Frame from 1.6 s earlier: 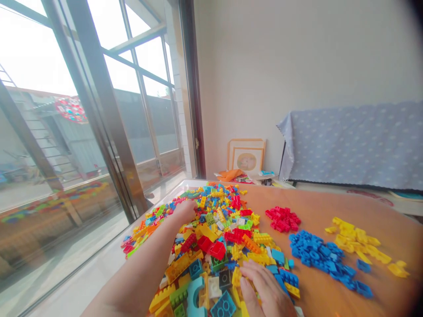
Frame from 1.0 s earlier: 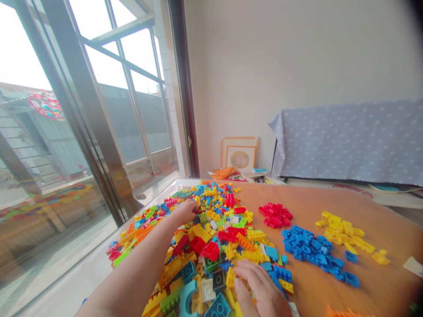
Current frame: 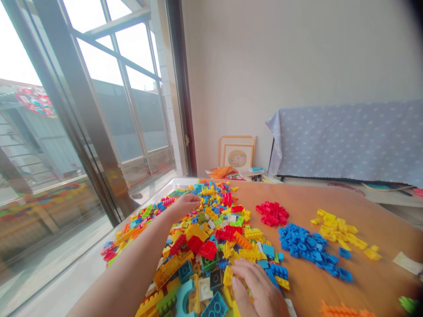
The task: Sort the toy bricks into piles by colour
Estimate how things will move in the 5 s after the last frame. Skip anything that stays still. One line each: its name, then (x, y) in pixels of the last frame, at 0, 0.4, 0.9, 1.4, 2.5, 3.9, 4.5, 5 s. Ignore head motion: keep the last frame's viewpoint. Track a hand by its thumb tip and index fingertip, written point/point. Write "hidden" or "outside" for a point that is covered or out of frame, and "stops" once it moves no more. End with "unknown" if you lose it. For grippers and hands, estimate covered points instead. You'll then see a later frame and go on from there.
left hand: (201, 204)/(201, 203) (206, 193)/(209, 194) (249, 198)/(248, 199) (249, 209)/(249, 204) (235, 217)/(240, 211) (216, 226)/(220, 225) (203, 206)/(201, 206) (199, 203)/(202, 203)

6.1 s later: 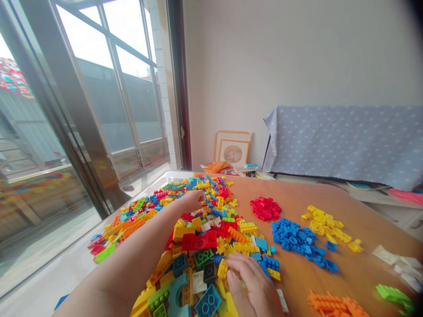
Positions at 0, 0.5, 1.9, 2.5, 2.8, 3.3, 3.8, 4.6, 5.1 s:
small red toy brick: hidden hidden (197, 197) (217, 211) (231, 233) (241, 247) stops
left hand: (200, 207)/(203, 204) (202, 216)/(196, 216) (196, 194)/(201, 192) (220, 216)/(220, 206) (232, 233)/(233, 227) (243, 249)/(238, 246) (242, 253)/(239, 239) (241, 250)/(237, 238) (241, 244)/(237, 241)
right hand: (232, 275)/(227, 266) (233, 275)/(227, 266) (231, 274)/(226, 265) (232, 274)/(226, 264) (243, 259)/(240, 247) (246, 252)/(239, 245) (253, 247)/(250, 244) (254, 250)/(249, 249) (251, 250)/(247, 248)

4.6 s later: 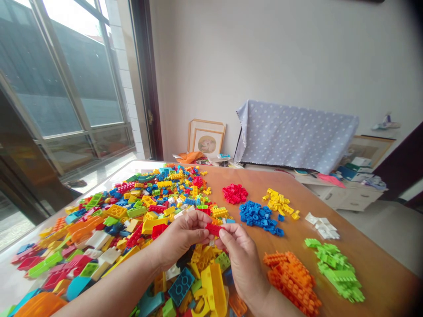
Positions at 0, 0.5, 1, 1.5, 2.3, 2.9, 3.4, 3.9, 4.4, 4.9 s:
small red toy brick: (214, 230) (214, 229) (214, 228) (213, 228) (213, 229) (225, 224) (236, 217) hidden hidden hidden
left hand: (213, 233)/(210, 224) (213, 228)/(209, 226) (212, 228)/(210, 222) (211, 226)/(208, 225) (213, 228)/(211, 224) (202, 229)/(203, 230) (187, 207)/(189, 205) (191, 221)/(194, 214) (188, 222)/(183, 228) (197, 217)/(198, 215)
right hand: (224, 231)/(220, 231) (222, 232)/(218, 231) (223, 229)/(219, 230) (223, 229)/(219, 230) (222, 231)/(219, 231) (232, 227)/(232, 224) (244, 222)/(245, 220) (238, 204)/(241, 203) (213, 212)/(215, 212) (203, 213)/(205, 212)

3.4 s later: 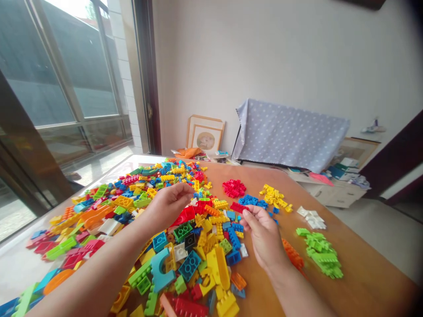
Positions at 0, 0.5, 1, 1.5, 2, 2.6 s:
left hand: (196, 197)/(196, 196) (197, 211)/(199, 206) (194, 212)/(189, 217) (204, 206)/(203, 205) (208, 205)/(203, 206) (205, 208)/(202, 208)
right hand: (246, 211)/(246, 210) (241, 196)/(243, 196) (216, 203)/(218, 204) (209, 203)/(210, 203) (210, 206)/(211, 207) (214, 208)/(215, 211)

